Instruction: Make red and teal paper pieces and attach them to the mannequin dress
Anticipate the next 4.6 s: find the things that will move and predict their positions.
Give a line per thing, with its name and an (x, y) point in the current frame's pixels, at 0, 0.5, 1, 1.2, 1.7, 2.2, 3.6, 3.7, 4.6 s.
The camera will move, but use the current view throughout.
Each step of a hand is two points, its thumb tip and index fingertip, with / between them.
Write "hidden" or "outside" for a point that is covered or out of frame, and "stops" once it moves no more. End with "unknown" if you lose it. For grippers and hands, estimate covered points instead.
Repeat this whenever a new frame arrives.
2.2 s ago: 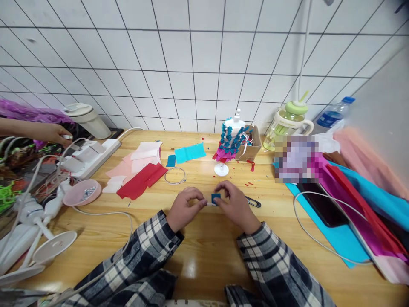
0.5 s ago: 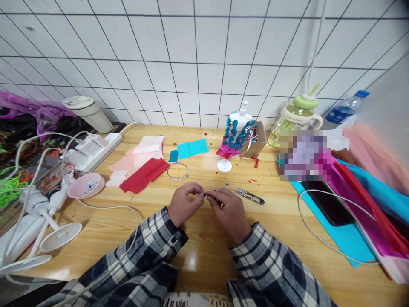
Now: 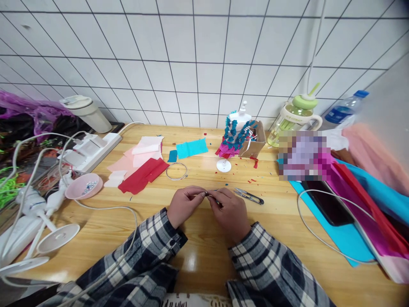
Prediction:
left hand: (206, 194)/(209, 195) (207, 195)/(208, 196) (205, 197)/(206, 199) (202, 196)/(208, 197) (207, 195)/(210, 197) (203, 196)/(207, 195) (206, 203)/(208, 206) (205, 204)/(207, 207) (207, 207)/(207, 211)
right hand: (210, 197)/(206, 192) (211, 197)/(207, 195) (208, 201)/(203, 195) (208, 200)/(204, 195) (211, 197)/(207, 194) (209, 200)/(203, 195) (230, 183)/(232, 185) (245, 175)/(246, 178) (222, 199)/(220, 184)

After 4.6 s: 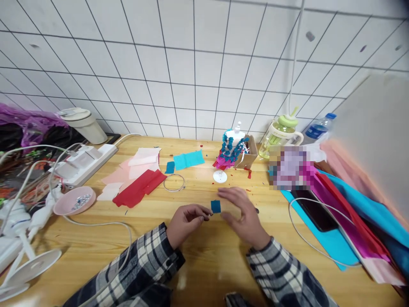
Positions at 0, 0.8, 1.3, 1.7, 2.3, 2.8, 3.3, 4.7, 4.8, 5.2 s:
left hand: (208, 217)/(207, 222) (219, 232)/(225, 232) (244, 244)/(242, 234) (243, 236)/(241, 226) (214, 213)/(215, 211) stops
right hand: (222, 209)/(219, 194) (231, 228)/(226, 217) (250, 213)/(247, 213) (253, 214)/(251, 214) (220, 213)/(219, 214) (219, 211)/(219, 213) stops

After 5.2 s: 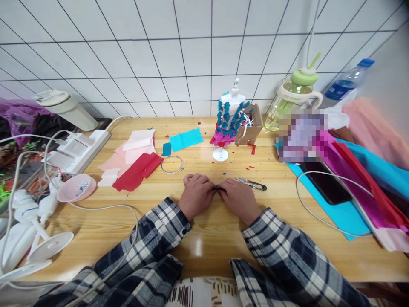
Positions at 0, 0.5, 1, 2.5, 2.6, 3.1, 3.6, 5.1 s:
small teal paper piece: (216, 187) (216, 188) (216, 189) (216, 189) (217, 189) (215, 194) (213, 194) (205, 184)
left hand: (215, 190)/(215, 190) (214, 189)/(215, 191) (215, 189)/(214, 191) (213, 189)/(215, 191) (214, 191)/(215, 192) (210, 196)/(211, 197) (210, 197)/(210, 199) (202, 184)/(204, 184)
right hand: (220, 189)/(220, 191) (219, 189)/(220, 191) (219, 189)/(220, 191) (220, 189)/(221, 192) (219, 190)/(220, 193) (278, 200)/(274, 197) (249, 190)/(247, 191) (206, 188)/(208, 186)

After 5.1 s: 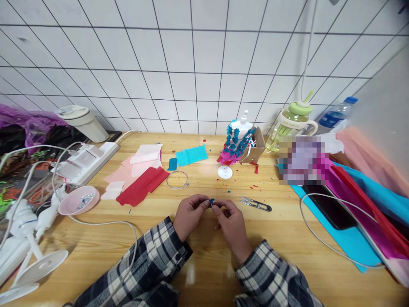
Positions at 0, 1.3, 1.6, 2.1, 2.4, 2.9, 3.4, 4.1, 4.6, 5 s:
small teal paper piece: (212, 201) (218, 216) (218, 212) (218, 204) (218, 203) (220, 204) (219, 201) (217, 202) (220, 208) (221, 210)
left hand: (210, 202)/(211, 202) (216, 218)/(216, 220) (215, 215)/(213, 218) (219, 209)/(215, 211) (218, 209)/(217, 207) (218, 208)/(217, 208) (219, 210)/(217, 204) (218, 210)/(215, 210) (220, 214)/(219, 216) (219, 215)/(218, 220)
right hand: (214, 206)/(214, 204) (221, 219)/(220, 220) (221, 217)/(220, 218) (221, 209)/(219, 210) (220, 209)/(218, 209) (220, 209)/(221, 211) (221, 208)/(220, 209) (220, 207)/(221, 210) (220, 212)/(220, 211) (219, 213)/(216, 212)

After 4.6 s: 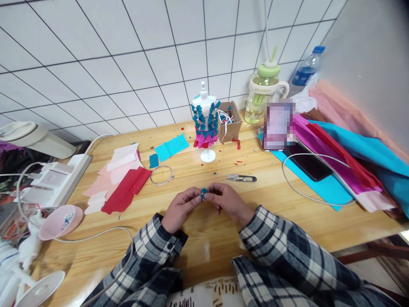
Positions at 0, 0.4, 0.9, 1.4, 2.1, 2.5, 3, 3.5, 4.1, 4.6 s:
right hand: (203, 196)/(205, 195) (202, 197)/(201, 197) (205, 195)/(205, 187) (209, 195)/(209, 195) (205, 194)/(206, 196) (205, 197)/(205, 197) (205, 194)/(206, 195) (208, 192)/(208, 192) (205, 196)/(205, 192) (208, 198)/(204, 195)

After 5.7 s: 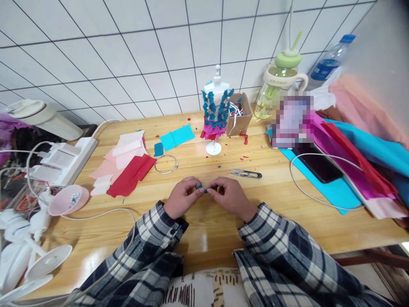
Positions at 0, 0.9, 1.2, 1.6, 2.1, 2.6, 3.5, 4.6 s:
small teal paper piece: (200, 187) (201, 183) (201, 185) (202, 187) (202, 186) (205, 188) (206, 194) (207, 191)

